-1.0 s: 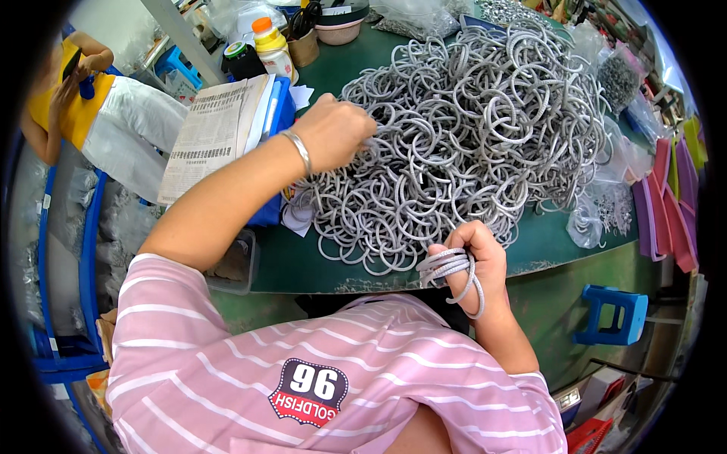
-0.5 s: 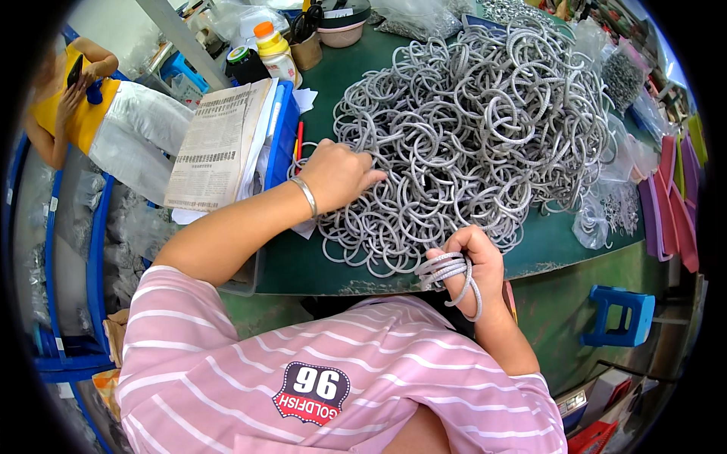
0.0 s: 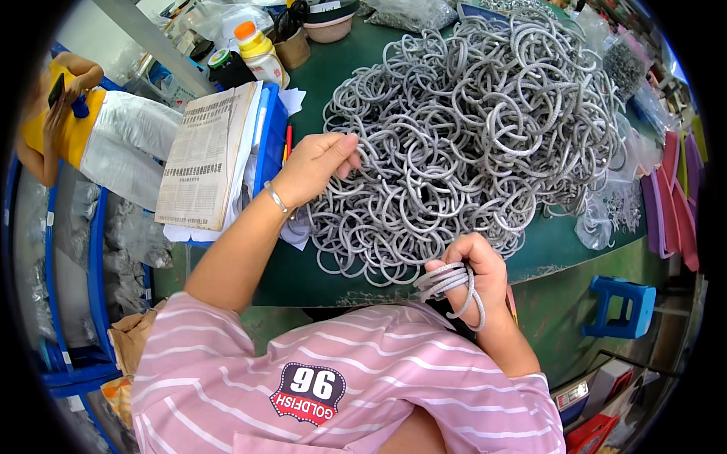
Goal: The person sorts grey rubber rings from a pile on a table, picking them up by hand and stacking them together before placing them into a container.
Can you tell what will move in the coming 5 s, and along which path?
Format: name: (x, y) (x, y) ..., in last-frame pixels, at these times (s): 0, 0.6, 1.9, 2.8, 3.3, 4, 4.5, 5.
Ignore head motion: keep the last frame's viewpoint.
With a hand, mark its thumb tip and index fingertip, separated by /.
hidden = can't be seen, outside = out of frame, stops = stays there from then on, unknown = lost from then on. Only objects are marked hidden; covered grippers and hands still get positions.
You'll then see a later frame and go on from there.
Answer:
bunch of grey rubber rings: (450, 284) (445, 276) (409, 200) (432, 197) (459, 205) (443, 285) (396, 275) (590, 279)
small stack of grey rubber rings: hidden hidden (300, 142) (331, 180) (326, 208) (357, 277) (327, 259) (345, 286)
single grey rubber ring: hidden hidden hidden hidden hidden hidden (364, 266) (587, 247)
left hand: (357, 139)/(351, 166) (329, 113)/(340, 132) (303, 135)/(294, 126) (335, 160)/(339, 153) (335, 188)/(338, 184) (355, 264)/(363, 256) (333, 250)/(341, 235) (350, 283)/(352, 267)
right hand: (424, 263)/(452, 263) (417, 258)/(445, 258) (409, 172)/(411, 158) (424, 179)/(419, 163) (456, 186)/(452, 152) (425, 272)/(421, 266) (371, 260)/(372, 240) (595, 261)/(595, 251)

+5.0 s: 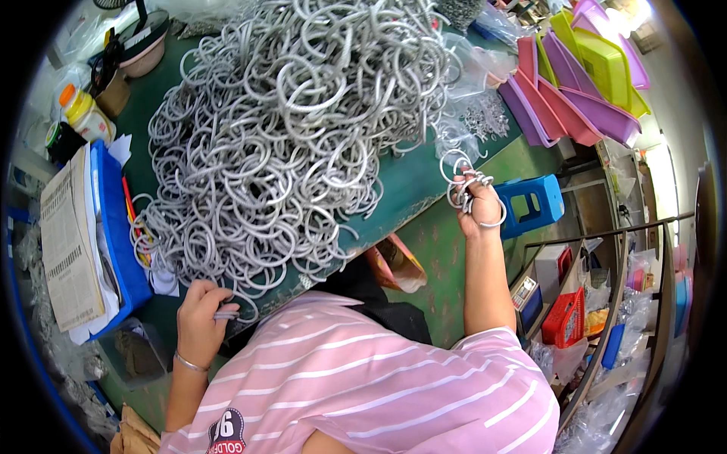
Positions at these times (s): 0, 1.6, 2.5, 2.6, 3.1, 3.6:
bunch of grey rubber rings: (473, 193) (224, 280) (214, 274) (219, 276) (180, 273) (197, 259)
small stack of grey rubber rings: (231, 313) (185, 309) (158, 304) (169, 292) hidden hidden
single grey rubber ring: (456, 166) (457, 147) stops
left hand: (234, 309)/(226, 292) (183, 288)/(184, 285) (155, 288)/(137, 279) (165, 277)/(148, 261) (164, 264)/(156, 241) (156, 266)/(149, 255)
right hand: (469, 175)/(465, 165) (216, 263)/(198, 255) (218, 250)/(194, 245) (216, 254)/(188, 242) (210, 263)/(207, 251) (189, 249)/(192, 223)

